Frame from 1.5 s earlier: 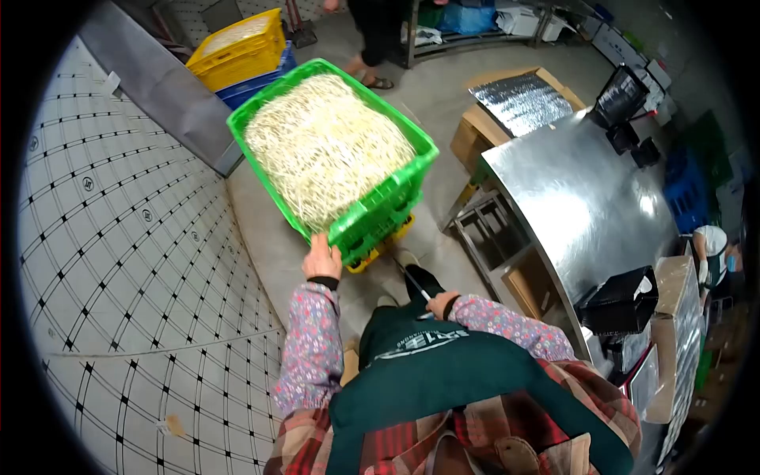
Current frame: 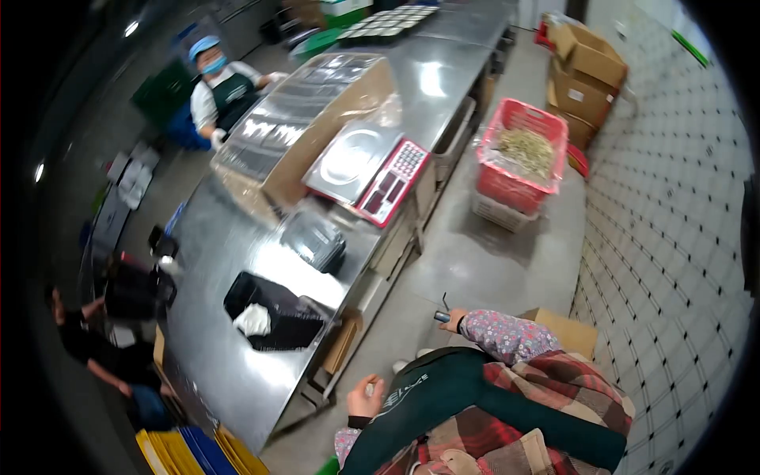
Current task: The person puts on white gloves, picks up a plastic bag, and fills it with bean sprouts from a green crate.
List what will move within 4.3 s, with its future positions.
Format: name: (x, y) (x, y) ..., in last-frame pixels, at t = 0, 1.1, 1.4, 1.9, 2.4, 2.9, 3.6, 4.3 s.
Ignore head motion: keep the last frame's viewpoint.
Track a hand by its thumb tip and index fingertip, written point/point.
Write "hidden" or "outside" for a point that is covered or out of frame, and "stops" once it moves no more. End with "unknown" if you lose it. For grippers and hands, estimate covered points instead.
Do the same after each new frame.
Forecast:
metal pulling hook: (444, 309) (446, 145) hidden hidden hidden hidden hidden hidden
white glove: hidden hidden hidden (453, 228) (430, 229) (419, 218) (499, 205) (448, 132)
left hand: (382, 382)/(374, 376) (416, 245)/(422, 251) (434, 223)/(439, 229) (436, 221)/(441, 224) (417, 228)/(418, 226) (451, 300)/(432, 304) (450, 312)/(438, 319) (451, 137)/(445, 137)
right hand: (438, 328)/(448, 323) (448, 150)/(452, 141) (451, 171)/(453, 163) (481, 236)/(482, 235) (437, 231)/(436, 236) (431, 204)/(429, 216) (506, 195)/(509, 195) (460, 128)/(454, 129)

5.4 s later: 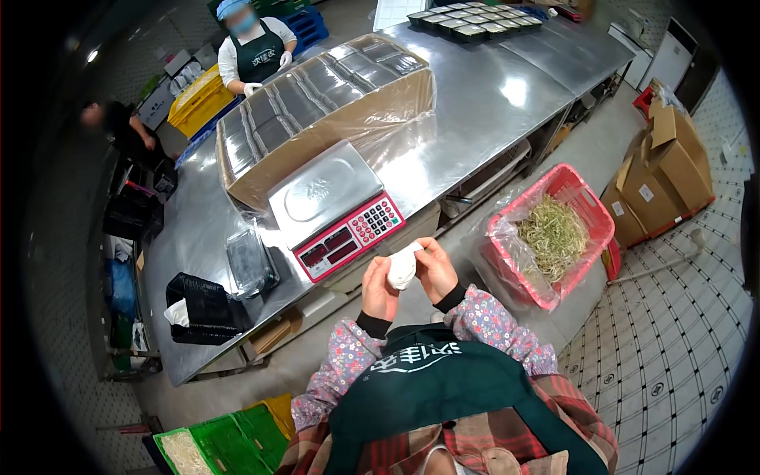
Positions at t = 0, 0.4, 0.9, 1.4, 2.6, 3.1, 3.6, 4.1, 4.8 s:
white glove: (403, 268) (406, 262) (390, 268) (374, 282) (326, 361) (355, 329) (418, 312) (427, 281) (398, 268)
left hand: (384, 259)/(389, 264) (380, 261)/(374, 252) (364, 266)/(361, 260) (353, 275)/(356, 270) outside/(360, 471) (335, 329)/(329, 328) (396, 338)/(376, 322) (422, 301)/(432, 290) (390, 281)/(405, 281)
right hand: (417, 248)/(413, 244) (420, 246)/(416, 241) (421, 256)/(418, 257) (392, 290)/(379, 248) (317, 353)/(317, 349) (364, 316)/(367, 309) (444, 335)/(453, 317) (439, 300)/(438, 283) (414, 322)/(403, 307)

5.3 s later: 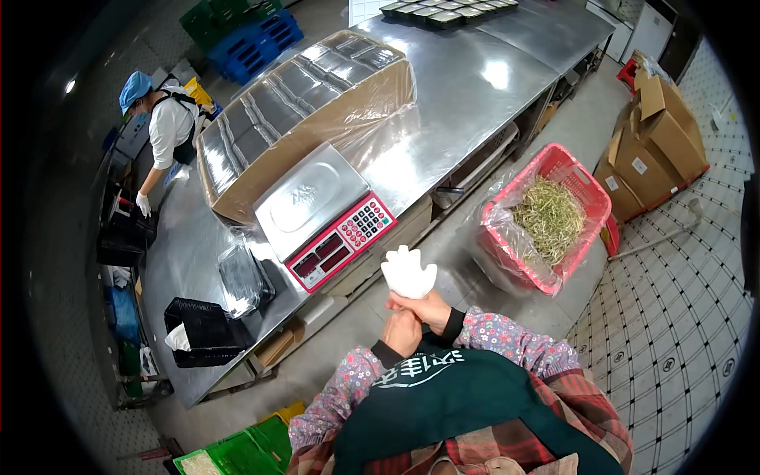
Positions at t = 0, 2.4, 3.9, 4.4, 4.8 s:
white glove: (408, 273) (303, 290) (321, 404) (299, 366) (320, 367)
left hand: (417, 313)/(418, 308) (262, 306)/(285, 269) (361, 366)/(343, 354) (330, 373)/(313, 363) (328, 377)/(326, 370)
right hand: (392, 292)/(390, 293) (467, 335)/(458, 334) (315, 386)/(313, 386) (317, 361)/(316, 363) (320, 366)/(322, 363)

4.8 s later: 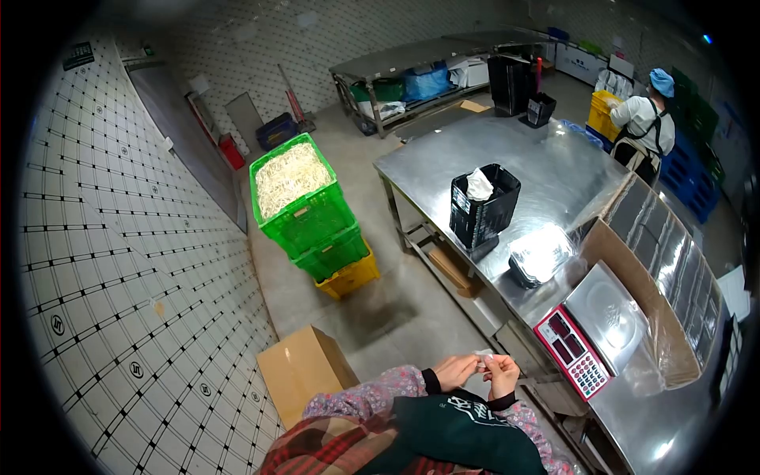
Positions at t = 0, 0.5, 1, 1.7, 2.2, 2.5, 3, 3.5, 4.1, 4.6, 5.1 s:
white glove: (484, 356) (477, 334) (477, 314) (470, 304) (445, 305) (430, 282) hidden hidden hidden hidden hidden
left hand: (475, 365)/(479, 360) (472, 328)/(475, 329) (466, 312)/(481, 303) (453, 283)/(478, 270) (426, 263)/(442, 261) (394, 242)/(425, 216) (457, 281)/(468, 282) (445, 287)/(511, 299) (337, 266)/(334, 229) (358, 312)/(376, 306) (382, 282)/(406, 284)
right hand: (487, 358)/(488, 359) (461, 363)/(467, 364) (463, 354)/(467, 350) (453, 351)/(459, 352) (433, 370)/(440, 362) (444, 348)/(446, 339) (447, 312)/(450, 300) (425, 341)/(419, 330) (432, 358)/(426, 341) (476, 165)/(487, 168) (509, 183)/(508, 184)

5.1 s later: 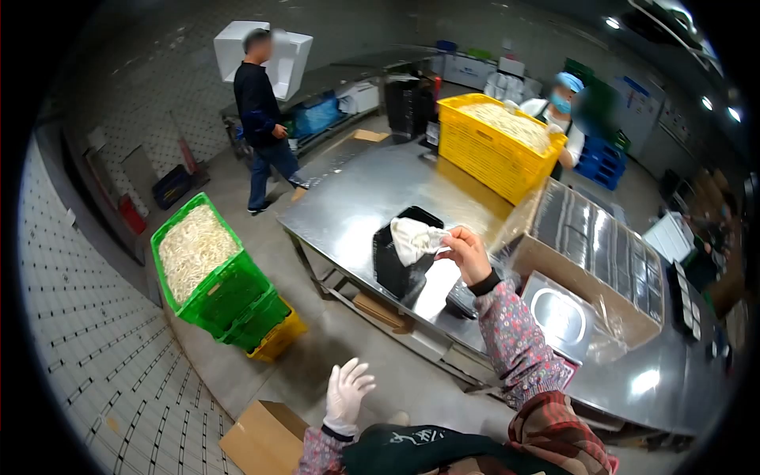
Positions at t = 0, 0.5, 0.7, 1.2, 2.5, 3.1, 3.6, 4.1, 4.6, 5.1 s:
white glove: (414, 239) (501, 358) (506, 372) (505, 405) (535, 377) (550, 393) (521, 393) (520, 411) (546, 440) (531, 422)
left hand: (334, 369)/(358, 362) (492, 360)/(482, 345) (511, 378)/(510, 374) (523, 399)/(533, 407) (502, 382)/(501, 380) (539, 398)/(540, 389) (546, 398)/(545, 397) (536, 408)/(537, 404) (581, 426)/(584, 418) (560, 425)/(563, 423)
right hand: (446, 239)/(444, 239) (532, 368)/(531, 368) (537, 388)/(536, 388) (537, 393)/(535, 394) (593, 382)/(588, 380) (586, 382)/(581, 382) (559, 405)/(561, 390) (560, 415)/(561, 414) (597, 443)/(601, 439) (552, 435)/(560, 419)

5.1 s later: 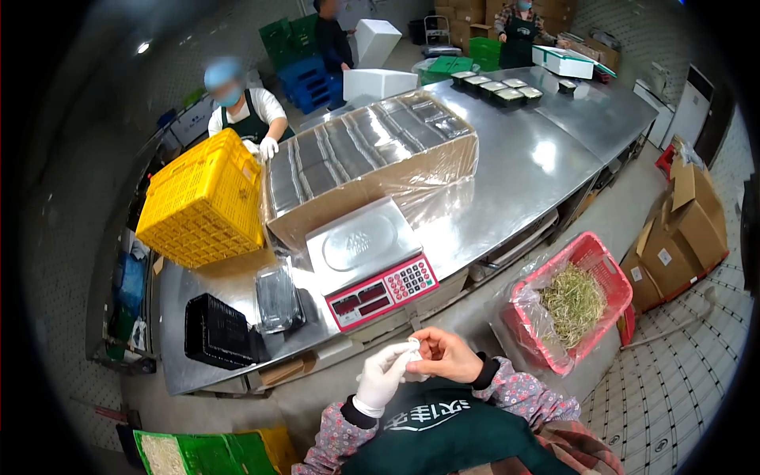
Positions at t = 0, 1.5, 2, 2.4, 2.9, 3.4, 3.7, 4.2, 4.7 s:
white glove: (412, 354) (396, 334) (401, 324) (387, 350) (390, 352) (373, 345) (377, 346) (380, 350) (416, 336)
left hand: (407, 355)/(414, 345) (416, 367)/(414, 370) (410, 366)/(420, 364) (378, 339)/(389, 329) (378, 339)/(393, 328) (348, 331)/(364, 324) (353, 341)/(373, 324) (345, 349)/(356, 328) (372, 358)/(375, 358)
right hand: (413, 368)/(408, 344) (395, 360)/(391, 343) (401, 349)/(396, 341) (447, 363)/(453, 356) (469, 377)/(476, 377) (460, 345)/(466, 337) (414, 342)/(407, 347) (412, 346)/(409, 348) (440, 323)/(438, 325)

